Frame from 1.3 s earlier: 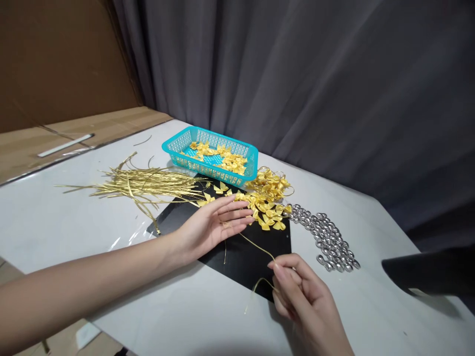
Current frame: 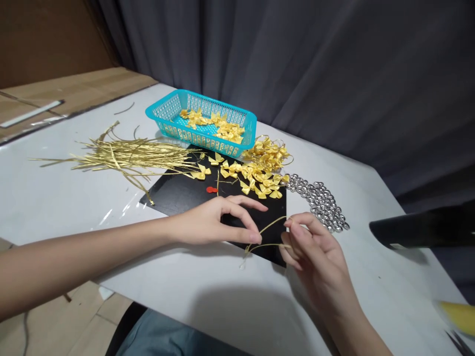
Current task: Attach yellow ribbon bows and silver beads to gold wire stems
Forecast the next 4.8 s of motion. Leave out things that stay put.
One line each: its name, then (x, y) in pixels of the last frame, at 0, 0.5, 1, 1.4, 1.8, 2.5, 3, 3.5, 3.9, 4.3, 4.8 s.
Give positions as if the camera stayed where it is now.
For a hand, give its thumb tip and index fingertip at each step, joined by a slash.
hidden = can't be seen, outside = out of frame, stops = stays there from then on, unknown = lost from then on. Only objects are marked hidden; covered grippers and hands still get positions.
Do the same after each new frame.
thin gold cord with needle and thread: (276, 221) (278, 223) (278, 223) (279, 224) (280, 224) (272, 220) (271, 220) (264, 220) (265, 222) stops
left hand: (258, 238)/(262, 246) (259, 238)/(261, 244) (260, 239)/(265, 246) (261, 241)/(264, 249) (262, 243)/(263, 250) (264, 225)/(264, 234) (264, 226)/(265, 231) (268, 238)/(271, 244) (269, 244)/(270, 250) (269, 248)/(270, 251) (264, 233)/(266, 237)
right hand: (293, 221)/(286, 229) (304, 214)/(299, 218) (304, 212)/(303, 214) (303, 211)/(302, 214) (301, 209)/(299, 214) (251, 237)/(249, 241) (249, 239)/(250, 248) (265, 235)/(257, 229) (271, 232)/(261, 229) (274, 229)/(265, 227) (264, 248)/(262, 249)

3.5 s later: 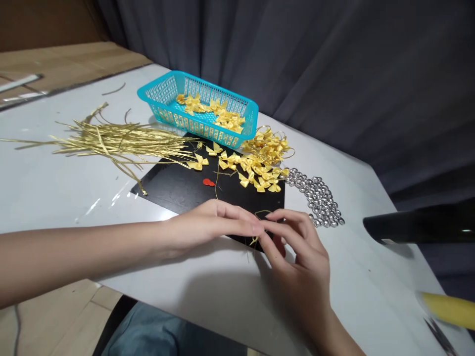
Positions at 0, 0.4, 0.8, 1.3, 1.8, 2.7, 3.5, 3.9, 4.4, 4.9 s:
thin gold cord with needle and thread: (263, 213) (264, 215) (265, 216) (267, 215) (267, 216) (265, 219) (262, 221) (260, 229) (260, 217) (263, 225)
left hand: (266, 231)/(269, 237) (267, 238)/(268, 243) (267, 241)/(268, 244) (262, 227)/(264, 230) (266, 232)/(263, 234) (265, 231)/(265, 233) (264, 233)/(266, 236) (265, 234)/(264, 244) (263, 234)/(261, 248) (262, 232)/(258, 226)
right hand: (263, 228)/(254, 222) (269, 225)/(259, 222) (272, 222)/(263, 220) (261, 241)/(260, 242) (264, 241)/(254, 241) (267, 244)/(264, 239) (275, 225)/(267, 218) (261, 244)/(253, 218) (258, 240)/(259, 234) (267, 233)/(268, 230)

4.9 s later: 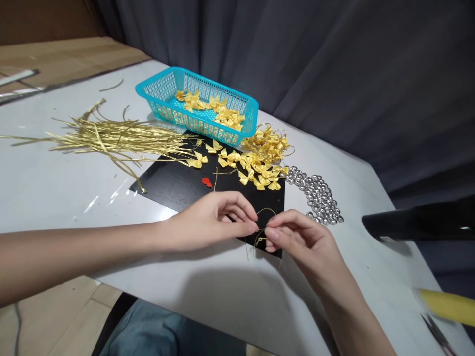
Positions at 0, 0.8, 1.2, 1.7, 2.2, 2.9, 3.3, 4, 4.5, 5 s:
left hand: (261, 229)/(257, 223) (264, 242)/(237, 218) (262, 240)/(235, 218) (262, 235)/(235, 213) (261, 235)/(237, 214) (260, 234)/(237, 213) (262, 237)/(239, 216) (258, 233)/(237, 213) (255, 233)/(237, 213) (255, 235)/(237, 216)
right hand: (266, 230)/(268, 228) (267, 232)/(275, 229) (266, 232)/(274, 229) (261, 235)/(259, 233) (263, 235)/(261, 241) stops

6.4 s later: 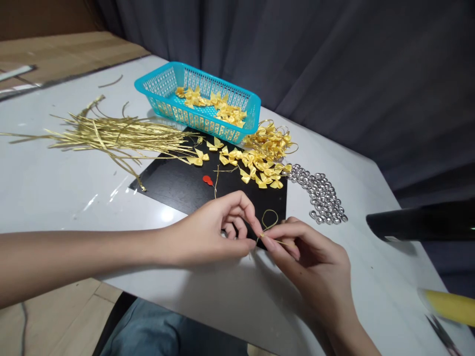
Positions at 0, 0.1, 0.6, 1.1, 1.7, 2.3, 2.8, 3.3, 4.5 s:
left hand: (257, 245)/(253, 225) (258, 246)/(254, 227) (257, 249)/(256, 230) (259, 249)/(257, 232) (265, 250)/(263, 235) (267, 229)/(263, 235) (259, 229)/(249, 233) (249, 246)/(243, 245) (244, 223)/(238, 230)
right hand: (265, 237)/(263, 239) (265, 236)/(263, 239) (265, 236)/(263, 240) (265, 237)/(262, 240) (264, 238)/(259, 238) (267, 237)/(265, 233) (292, 222)/(285, 223) (347, 202)/(340, 205) (461, 209)/(461, 235)

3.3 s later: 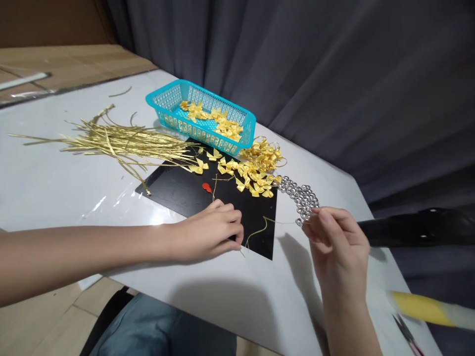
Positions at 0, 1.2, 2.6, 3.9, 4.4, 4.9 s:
thin gold cord with needle and thread: (260, 229) (258, 232) (215, 223) (263, 239) (260, 242) hidden
yellow ribbon bow: hidden hidden hidden (254, 207) (250, 216) (255, 238)
gold wire stem: (215, 188) hidden hidden (230, 206) (218, 205) (207, 204)
left hand: (242, 248)/(236, 247) (239, 227)/(233, 233) (228, 182)/(222, 183) (248, 212)/(252, 198) (254, 220)/(247, 207) (257, 238)/(260, 217)
right hand: (321, 210)/(316, 213) (408, 219)/(410, 240) (259, 228)/(256, 234) (270, 215)/(257, 208) (258, 226)/(260, 216) (257, 229)/(256, 228)

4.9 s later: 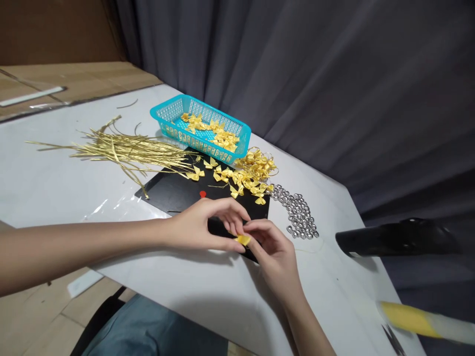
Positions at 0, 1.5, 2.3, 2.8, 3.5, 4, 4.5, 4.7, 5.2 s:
yellow ribbon bow: (243, 240) (234, 257) (233, 285) (234, 294) (242, 253) (238, 240) (249, 223) (246, 233) (241, 204)
left hand: (243, 240)/(247, 221) (236, 260)/(246, 255) (226, 290)/(221, 277) (230, 299)/(219, 277) (245, 254)/(233, 238) (244, 246)/(238, 234) (239, 234)/(245, 227) (242, 247)/(249, 242) (241, 207)/(236, 218)
right hand: (246, 233)/(244, 232) (238, 265)/(244, 265) (239, 277)/(246, 283) (244, 290)/(251, 293) (251, 253)/(255, 253) (252, 240)/(253, 232) (256, 232)/(260, 233) (244, 245)/(245, 243) (243, 232)/(245, 227)

